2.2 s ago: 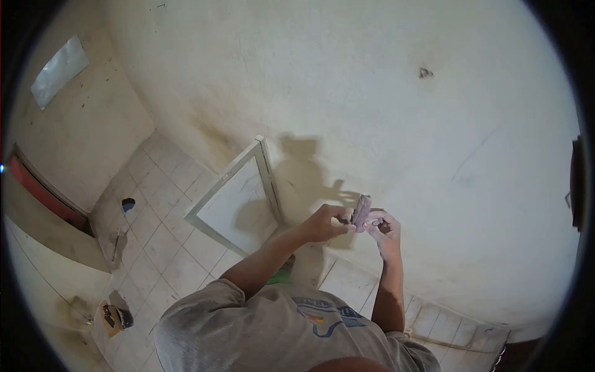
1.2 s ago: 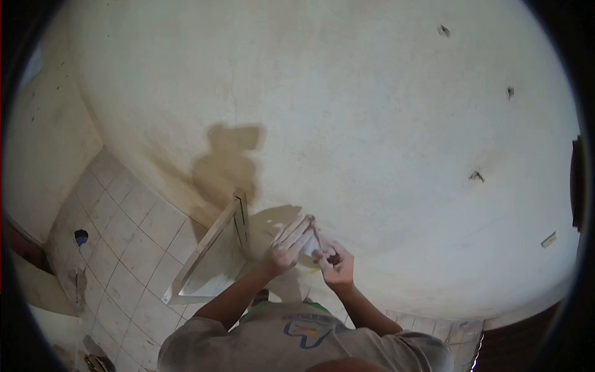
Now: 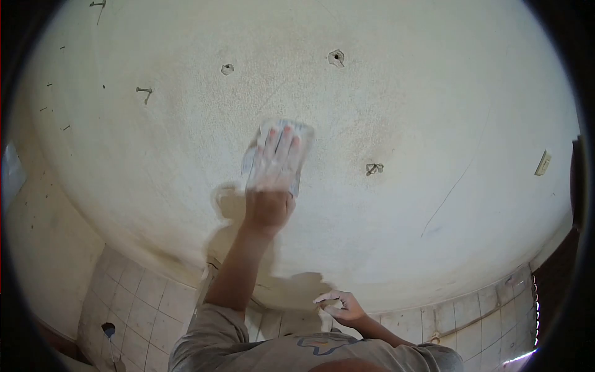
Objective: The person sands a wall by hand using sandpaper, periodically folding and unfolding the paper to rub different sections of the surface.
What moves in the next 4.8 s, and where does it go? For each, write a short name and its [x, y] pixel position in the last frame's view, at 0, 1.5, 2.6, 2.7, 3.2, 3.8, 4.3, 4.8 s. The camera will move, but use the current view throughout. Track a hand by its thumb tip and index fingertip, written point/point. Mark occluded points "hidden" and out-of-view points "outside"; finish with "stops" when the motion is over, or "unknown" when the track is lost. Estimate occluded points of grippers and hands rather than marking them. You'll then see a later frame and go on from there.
reddish sandpaper sheet: [280, 149] [261, 231] [184, 171] [206, 215] [170, 170] [253, 294] [254, 301] [250, 311]
left hand: [293, 170]/[298, 137] [277, 234]/[262, 215] [198, 191]/[192, 166] [217, 230]/[216, 212] [183, 190]/[174, 164] [245, 302]/[249, 296] [246, 305]/[250, 304] [248, 314]/[259, 317]
right hand: [325, 307]/[317, 302] [353, 302]/[357, 303] [242, 308]/[241, 308] [233, 310]/[232, 309] [259, 300]/[258, 299] [259, 304]/[263, 293] [253, 314]/[260, 301] [243, 334]/[249, 301]

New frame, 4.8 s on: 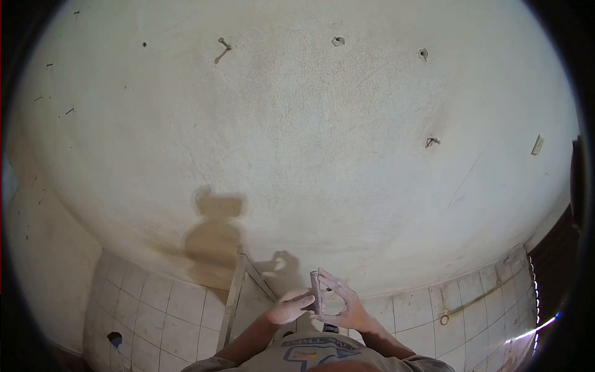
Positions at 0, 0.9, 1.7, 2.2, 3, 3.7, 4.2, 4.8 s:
reddish sandpaper sheet: [316, 293] [303, 293] [439, 166] [424, 117] [298, 278] [329, 277] [329, 283] [315, 262]
left hand: [310, 297]/[321, 299] [300, 298]/[311, 298] [304, 281]/[318, 284] [290, 280]/[306, 281] [294, 282]/[299, 272] [330, 276]/[329, 273] [329, 281]/[322, 273] [313, 264]/[322, 252]
right hand: [314, 319]/[319, 280] [299, 318]/[309, 272] [419, 164]/[452, 159] [397, 116]/[432, 109] [315, 302]/[310, 264] [336, 292]/[340, 263] [334, 295]/[332, 269] [317, 270]/[317, 245]

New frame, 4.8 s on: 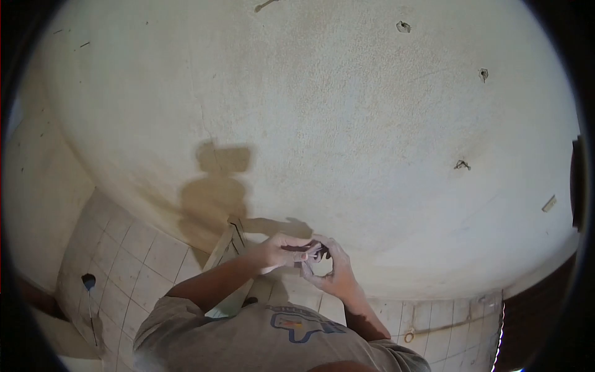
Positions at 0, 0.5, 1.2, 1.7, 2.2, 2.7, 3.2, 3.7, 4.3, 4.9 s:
reddish sandpaper sheet: [309, 254] [267, 141] [286, 78] [289, 45] [239, 60] [246, 108] [260, 144] [258, 98] [347, 133] [377, 164]
left hand: [306, 256]/[317, 245] [223, 179]/[235, 146] [168, 161]/[181, 163] [136, 176]/[149, 172] [182, 155]/[178, 146] [214, 177]/[205, 154] [213, 162]/[204, 150] [211, 158]/[205, 147] [210, 168]/[204, 152] [224, 160]/[215, 150]
right hand: [308, 264]/[315, 238] [272, 152]/[269, 124] [275, 79]/[275, 65] [279, 58]/[291, 55] [241, 63]/[240, 60] [248, 123]/[245, 114] [256, 167]/[257, 153] [260, 108]/[256, 92] [343, 151]/[343, 141] [375, 186]/[375, 172]

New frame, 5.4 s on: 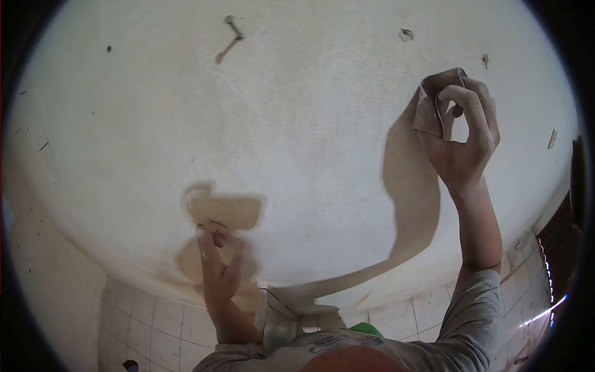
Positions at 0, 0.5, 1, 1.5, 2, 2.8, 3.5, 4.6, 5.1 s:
reddish sandpaper sheet: [435, 98] [262, 194] [431, 57] [287, 152] [212, 170] [476, 105] [216, 151] [261, 239] [195, 106]
left hand: [238, 247]/[223, 232] [237, 248]/[221, 231] [241, 246]/[228, 232] [237, 241]/[224, 234] [223, 234]/[215, 227] [287, 255]/[279, 257] [183, 231]/[170, 225] [190, 256]/[196, 259] [167, 251]/[175, 255]
right hand: [427, 97]/[441, 101] [269, 227]/[253, 209] [426, 63]/[444, 66] [314, 175]/[304, 167] [221, 197]/[214, 190] [474, 98]/[487, 114] [218, 169]/[222, 176] [273, 255]/[257, 249] [202, 93]/[199, 109]

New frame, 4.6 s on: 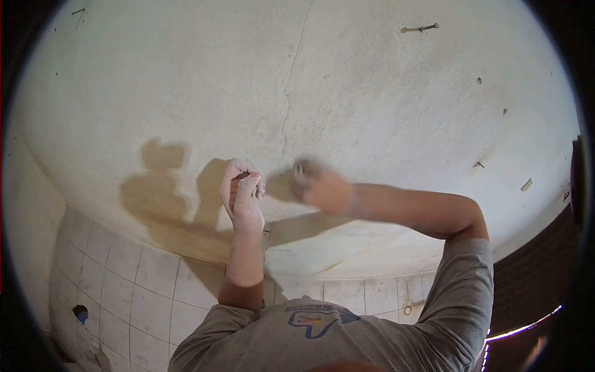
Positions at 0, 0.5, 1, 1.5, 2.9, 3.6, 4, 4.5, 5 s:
reddish sandpaper sheet: [303, 175] [370, 40] [352, 81] [279, 166] hidden [405, 251] [405, 252] [400, 236] [388, 253]
left hand: [252, 171]/[254, 176] [235, 158]/[238, 166] [235, 156]/[237, 161] [214, 158]/[218, 165] [146, 180]/[158, 196] [358, 254]/[361, 239] [402, 261]/[408, 242] [399, 242]/[396, 233] [371, 256]/[365, 243]
right hand: [309, 193]/[296, 184] [377, 35]/[383, 47] [348, 98]/[344, 82] [280, 184]/[271, 173] [356, 49]/[363, 49] [416, 252]/[404, 244] [417, 249]/[397, 244] [403, 246]/[404, 237] [401, 252]/[399, 247]

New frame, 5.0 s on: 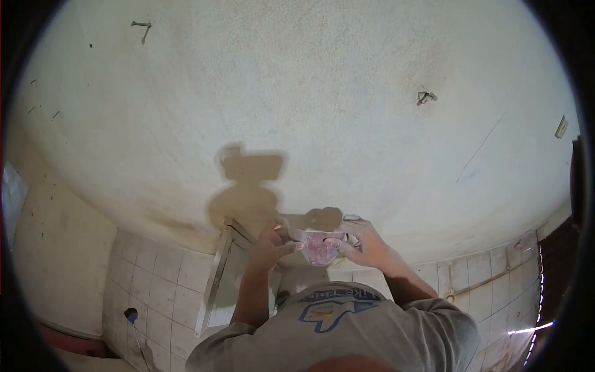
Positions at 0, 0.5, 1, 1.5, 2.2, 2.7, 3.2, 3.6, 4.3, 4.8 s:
reddish sandpaper sheet: [321, 247] [304, 264] [306, 252] [81, 111] outside [252, 159] [192, 1] [258, 186] [274, 197] outside
left hand: [298, 250]/[293, 234] [293, 261]/[303, 251] [298, 241]/[317, 245] [102, 126]/[86, 95] [233, 18]/outside [300, 189]/[261, 154] [268, 29]/outside [288, 200]/[268, 173] [295, 210]/[284, 187] outside
right hand: [334, 247]/[333, 240] [314, 252]/[310, 247] [324, 238]/[322, 236] [265, 237]/[266, 238] [317, 235]/[303, 247] [350, 226]/[337, 238] [327, 224]/[324, 229] [312, 239]/[315, 243] [340, 256]/[340, 259] [328, 260]/[329, 256]

